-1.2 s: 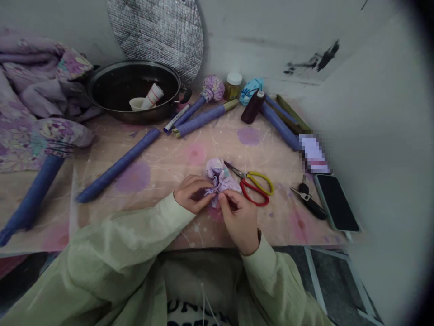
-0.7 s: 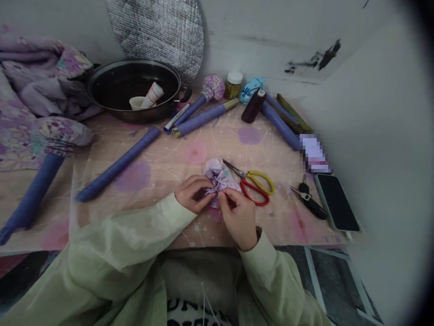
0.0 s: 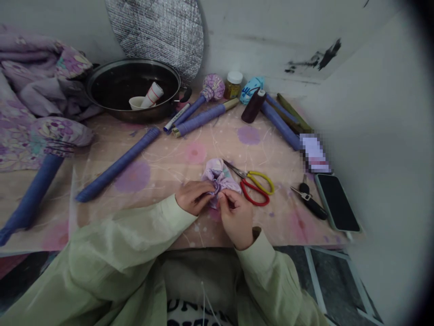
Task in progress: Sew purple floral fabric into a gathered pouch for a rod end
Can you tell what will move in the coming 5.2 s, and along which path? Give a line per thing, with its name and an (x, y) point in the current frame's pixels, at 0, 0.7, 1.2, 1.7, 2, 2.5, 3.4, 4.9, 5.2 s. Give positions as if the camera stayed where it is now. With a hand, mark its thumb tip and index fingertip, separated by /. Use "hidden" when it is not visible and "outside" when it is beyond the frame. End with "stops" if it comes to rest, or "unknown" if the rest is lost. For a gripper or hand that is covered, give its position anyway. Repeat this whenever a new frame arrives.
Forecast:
purple floral fabric pouch: (220, 181) (220, 181) (219, 180) (217, 182) (217, 185) (219, 190) (221, 194) (212, 208) (212, 207)
sewing needle with thread: (219, 191) (218, 194) (218, 194) (226, 183) (211, 180) (221, 161) (249, 126) (229, 181) (234, 176)
left hand: (214, 195)/(216, 192) (213, 194)/(213, 191) (212, 193)/(213, 190) (208, 192)/(213, 189) (208, 191)/(212, 189) (214, 199)/(217, 197) (212, 196)/(214, 193) (206, 197)/(206, 190) (200, 196)/(205, 190)
right hand: (221, 195)/(217, 201) (220, 198)/(216, 202) (219, 197)/(216, 200) (227, 189)/(223, 185) (214, 181)/(211, 185) (222, 164)/(220, 168) (250, 124)/(255, 129) (230, 184)/(230, 190) (236, 179)/(235, 182)

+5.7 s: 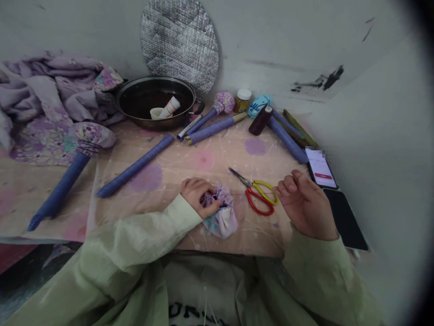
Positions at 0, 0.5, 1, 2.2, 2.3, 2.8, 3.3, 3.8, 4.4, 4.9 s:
sewing needle with thread: (292, 173) (299, 167) (262, 181) (231, 174) (231, 181) (228, 186) (228, 188) (230, 188) (231, 189) (229, 192)
left hand: (220, 202)/(214, 196) (218, 200)/(225, 193) (221, 198)/(221, 196) (226, 167)/(221, 168) (219, 162)/(214, 163) (212, 170)/(208, 169) (217, 194)/(220, 194) (222, 197)/(225, 197) (226, 198)/(222, 203) (224, 199)/(221, 202)
right hand: (297, 175)/(295, 179) (305, 169)/(302, 176) (264, 183)/(262, 185) (235, 182)/(233, 183) (235, 187)/(234, 184) (233, 190)/(232, 188) (231, 191)/(232, 191) (232, 188)/(234, 189) (233, 189)/(235, 190) (230, 193)/(231, 193)

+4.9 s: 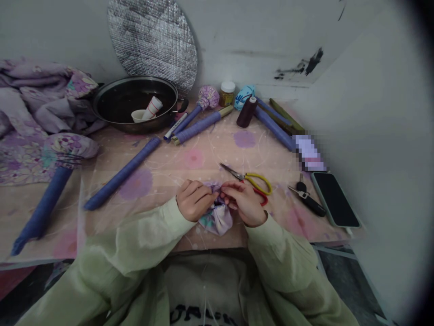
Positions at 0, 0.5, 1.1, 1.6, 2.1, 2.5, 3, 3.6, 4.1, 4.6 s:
sewing needle with thread: (220, 188) (218, 190) (224, 189) (238, 186) stops
left hand: (216, 195)/(213, 199) (217, 197)/(216, 193) (215, 199)/(212, 198) (209, 197)/(207, 197) (216, 199)/(221, 192) (220, 198)/(223, 193) (218, 196)/(219, 195) (215, 193)/(216, 194) (214, 197)/(214, 196) (211, 193)/(213, 193)
right hand: (221, 189)/(223, 189) (220, 190)/(220, 192) (226, 191)/(226, 189) (238, 189)/(238, 189) (240, 191)/(240, 191) stops

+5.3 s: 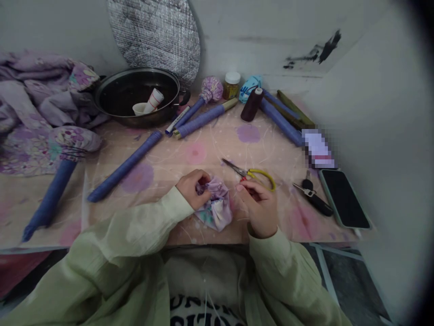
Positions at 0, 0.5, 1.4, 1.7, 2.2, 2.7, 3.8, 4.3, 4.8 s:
sewing needle with thread: (237, 185) (238, 180) (245, 171) (252, 169) (254, 169) (256, 170) (260, 170) (262, 173) (261, 179)
left hand: (205, 191)/(208, 184) (207, 192)/(209, 187) (208, 193)/(212, 189) (204, 197)/(210, 192) (208, 188)/(214, 187) (213, 191)/(212, 192) (211, 191)/(213, 189) (207, 189)/(212, 190) (205, 189)/(212, 180)
right hand: (238, 187)/(237, 187) (238, 184)/(236, 185) (248, 171)/(247, 173) (254, 170)/(253, 172) (255, 170)/(254, 173) (259, 171)/(257, 172) (263, 172)/(261, 174) (265, 175)/(263, 177) (264, 181)/(261, 182)

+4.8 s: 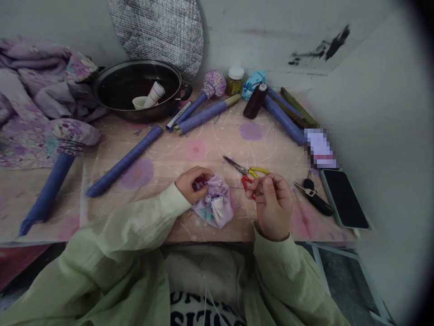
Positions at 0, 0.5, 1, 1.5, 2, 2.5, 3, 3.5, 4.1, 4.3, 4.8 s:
purple floral fabric pouch: (214, 201) (216, 201) (217, 202) (216, 200) (216, 199) (216, 199) (214, 198) (214, 199) (215, 199) (214, 199) (213, 186)
sewing needle with thread: (264, 177) (263, 185) (263, 187) (268, 185) (277, 183) (278, 184) (280, 183) (280, 183) (282, 186) (284, 185) (300, 163)
left hand: (206, 187)/(213, 177) (209, 190)/(208, 185) (206, 191)/(208, 183) (204, 192)/(206, 183) (204, 191)/(206, 183) (204, 192)/(206, 184) (205, 195)/(209, 180) (206, 192)/(208, 181) (204, 192)/(206, 185) (206, 193)/(207, 183) (207, 178)/(209, 169)
right hand: (267, 179)/(264, 180) (266, 189)/(265, 188) (267, 192)/(265, 191) (271, 189)/(269, 189) (279, 185)/(277, 187) (280, 186)/(279, 187) (281, 185)/(282, 187) (282, 185)/(282, 187) (284, 187)/(284, 189) (285, 186)/(286, 188) (304, 163)/(302, 167)

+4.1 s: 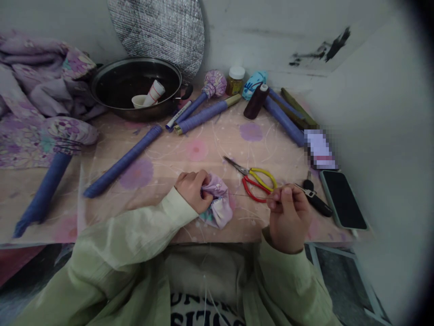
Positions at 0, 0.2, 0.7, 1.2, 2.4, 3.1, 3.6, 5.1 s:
purple floral fabric pouch: (216, 200) (215, 200) (214, 187) (214, 169) (207, 165) (209, 167) (213, 168) (213, 168)
sewing needle with thread: (283, 187) (286, 186) (303, 165) (285, 107) (216, 137) (218, 144) (219, 145) (216, 150)
left hand: (204, 193)/(206, 186) (206, 194)/(208, 184) (207, 179)/(210, 169) (213, 161)/(216, 156) (200, 107)/(196, 118) (210, 154)/(209, 155) (215, 153)/(213, 154) (213, 154)/(214, 148)
right hand: (285, 188)/(286, 190) (287, 188)/(288, 189) (307, 165)/(305, 169) (287, 104)/(282, 117) (220, 145)/(220, 142) (219, 144)/(221, 143) (221, 143)/(224, 144) (216, 150)/(216, 151)

